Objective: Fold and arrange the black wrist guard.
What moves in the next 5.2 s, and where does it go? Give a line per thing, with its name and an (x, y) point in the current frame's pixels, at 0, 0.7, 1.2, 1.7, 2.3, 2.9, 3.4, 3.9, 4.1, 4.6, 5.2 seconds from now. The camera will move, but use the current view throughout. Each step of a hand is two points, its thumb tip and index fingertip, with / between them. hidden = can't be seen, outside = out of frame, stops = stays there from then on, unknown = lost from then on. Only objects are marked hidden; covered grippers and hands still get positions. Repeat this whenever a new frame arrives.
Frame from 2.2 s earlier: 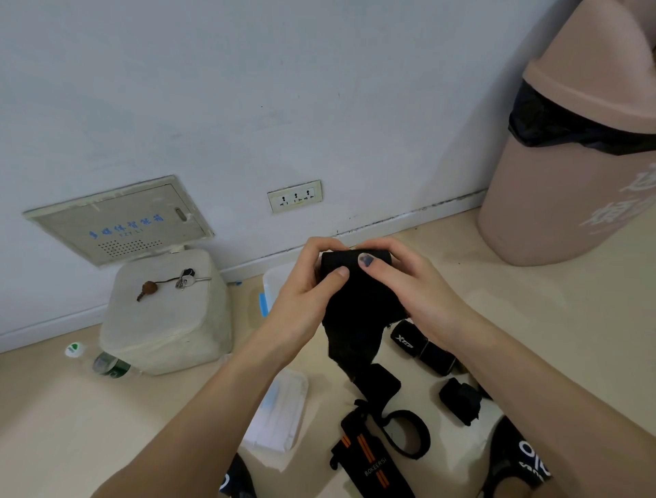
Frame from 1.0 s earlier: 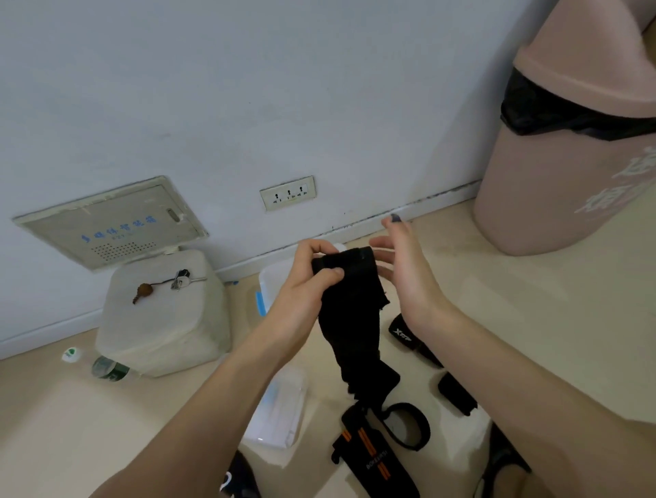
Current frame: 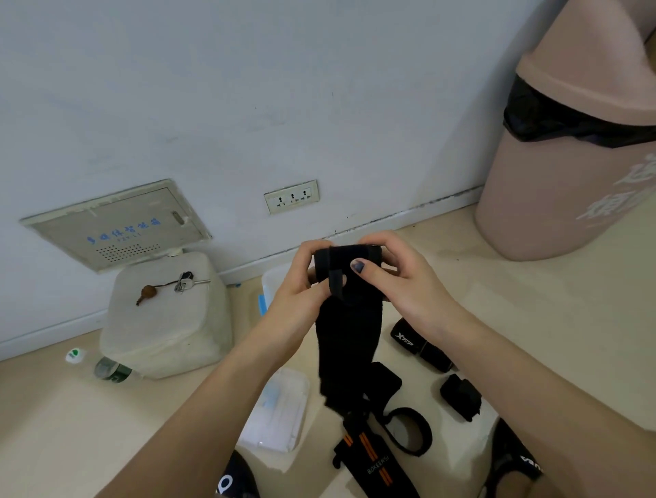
left hand: (347, 272)/(341, 250) (339, 268)/(346, 257) (358, 294)/(360, 276) (351, 287)/(349, 259) (340, 260)/(344, 257) (343, 275)/(343, 260) (339, 277)/(337, 262) (339, 270)/(340, 268) (331, 271)/(330, 257) (342, 283)/(344, 255) (334, 258)/(337, 261)
right hand: (354, 262)/(353, 252) (353, 275)/(346, 255) (361, 245)/(346, 263) (362, 247)/(352, 260) (356, 257)/(347, 254) (353, 259)/(347, 254) (349, 257)/(348, 264) (347, 266)/(349, 257) (366, 237)/(360, 226) (360, 244)/(352, 248) (350, 255)/(345, 250)

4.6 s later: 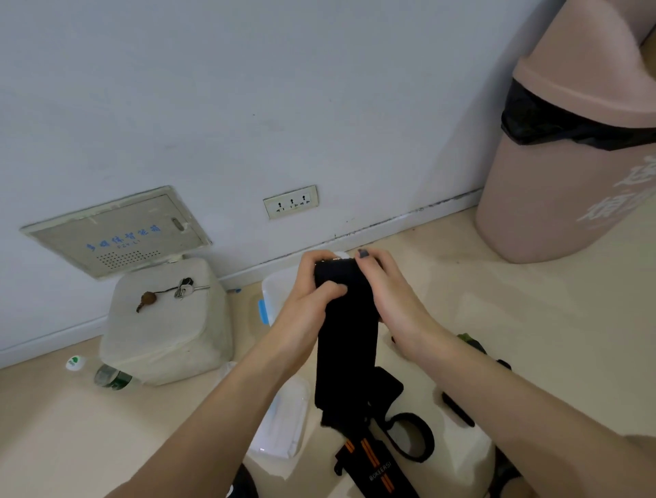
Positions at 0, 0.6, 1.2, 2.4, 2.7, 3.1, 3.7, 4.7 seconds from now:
black wrist guard with white logo: (345, 327) (346, 319) (354, 326) (352, 329) (348, 304) (344, 311) stops
left hand: (341, 289)/(342, 261) (332, 264)/(336, 267) (340, 276)/(341, 269) (345, 288)/(340, 261) (338, 286)/(334, 255) (326, 271)/(333, 263) (328, 260)/(339, 257) (336, 284)/(334, 262)
right hand: (358, 249)/(351, 254) (348, 261)/(343, 256) (345, 268)/(344, 267) (360, 252)/(352, 260) (351, 261)/(346, 267) (347, 270)/(342, 256) (350, 268)/(343, 268) (342, 268)/(340, 261)

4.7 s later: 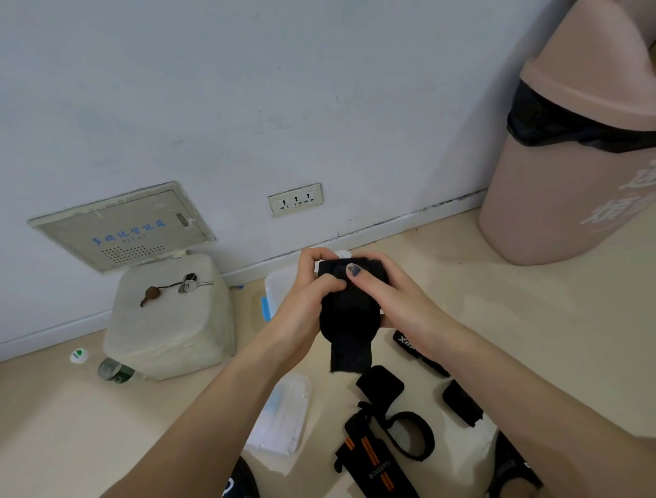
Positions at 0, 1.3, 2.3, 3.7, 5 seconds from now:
black wrist guard with white logo: (350, 306) (333, 281) (345, 286) (374, 318) (429, 372)
left hand: (341, 281)/(340, 259) (320, 273)/(317, 256) (338, 288)/(337, 270) (370, 297)/(369, 298) (375, 400)/(371, 388)
right hand: (347, 265)/(346, 258) (347, 304)/(362, 274) (362, 299)/(361, 260) (385, 285)/(379, 297) (425, 384)/(439, 365)

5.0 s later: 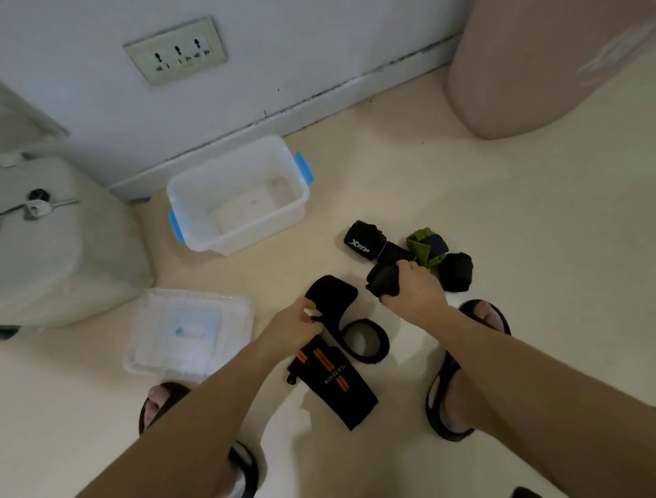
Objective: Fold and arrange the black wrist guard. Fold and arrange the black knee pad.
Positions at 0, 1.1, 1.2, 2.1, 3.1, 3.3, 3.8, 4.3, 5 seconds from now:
plain black BOKEERSI wrap: (338, 311) (288, 320) (287, 320) (243, 294) (135, 288) (148, 278) (175, 272) (208, 247) (129, 180)
black wrap with orange stripes: (333, 380) (316, 378) (316, 379) (330, 377) (170, 338) (175, 312) (212, 401) (249, 326) (145, 385)
left hand: (323, 322)/(319, 306) (286, 343)/(283, 340) (285, 341)/(284, 338) (197, 273)/(203, 300) (89, 246)/(126, 242) (111, 237)/(140, 239) (161, 204)/(149, 245) (200, 298)/(165, 218) (116, 195)/(153, 191)
right hand: (380, 294)/(397, 270) (347, 381)/(351, 361) (344, 395)/(350, 377) (338, 312)/(343, 318) (148, 335)/(166, 236) (159, 330)/(175, 232) (181, 215)/(231, 274) (225, 139)/(279, 217) (155, 214)/(137, 196)

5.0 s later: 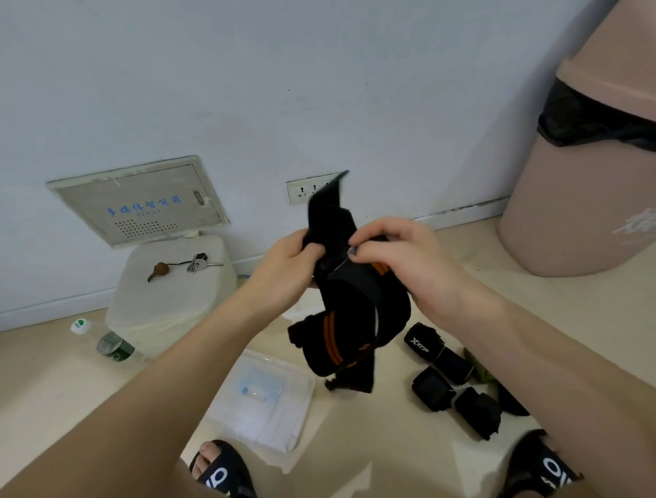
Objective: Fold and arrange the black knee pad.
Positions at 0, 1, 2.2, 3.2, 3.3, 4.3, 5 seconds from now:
plain black BOKEERSI wrap: (330, 241) (328, 312) (339, 286) (375, 311) (377, 309) (371, 292) (389, 289)
black wrap with orange stripes: (357, 316) (377, 266) (405, 261) (376, 215) (376, 207) (330, 301) (328, 285)
left hand: (318, 248)/(336, 249) (328, 274)/(310, 289) (331, 258)/(331, 233) (372, 302)/(365, 293) (376, 300)/(369, 292) (361, 274)/(364, 260) (331, 246)/(330, 217)
right hand: (351, 255)/(347, 245) (380, 218)/(381, 207) (409, 227)/(417, 212) (393, 218)/(402, 199) (395, 216)/(401, 197) (366, 233)/(365, 245) (393, 221)/(381, 242)

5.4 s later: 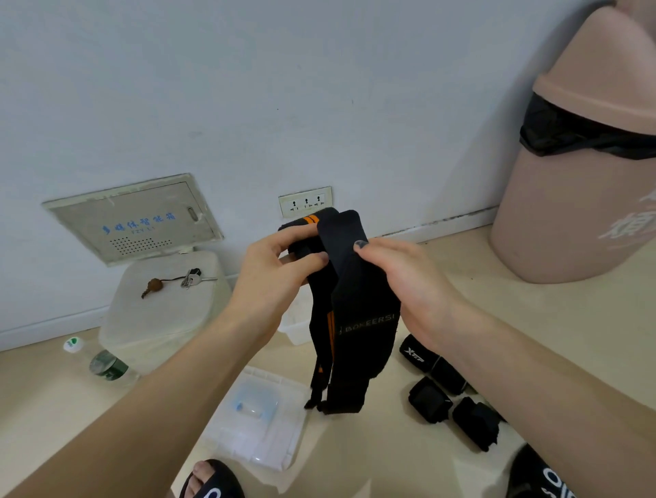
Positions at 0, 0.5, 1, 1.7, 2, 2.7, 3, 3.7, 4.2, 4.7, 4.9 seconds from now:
plain black BOKEERSI wrap: (363, 313) (365, 319) (362, 322) (362, 321) (359, 321) (352, 323) (346, 320) (347, 316) (339, 317) (343, 313) (345, 311)
black wrap with orange stripes: (318, 282) (318, 283) (315, 279) (316, 278) (313, 283) (310, 285) (317, 260) (312, 254) (318, 261) (328, 262) (330, 261)
left hand: (325, 257)/(330, 229) (306, 244)/(326, 228) (304, 235)/(323, 227) (323, 233)/(328, 224) (318, 236)/(325, 225) (320, 236)/(323, 230) (321, 234)/(324, 229) (315, 227)/(305, 212) (303, 227)/(314, 213) (313, 236)/(318, 215) (312, 239)/(321, 212)
right hand: (359, 246)/(342, 263) (348, 250)/(339, 275) (345, 253)/(340, 282) (346, 255)/(333, 275) (346, 255)/(333, 276) (343, 259)/(330, 280) (340, 260)/(354, 289) (339, 254)/(346, 269) (340, 249)/(320, 261) (345, 247)/(328, 259) (343, 245)/(329, 257)

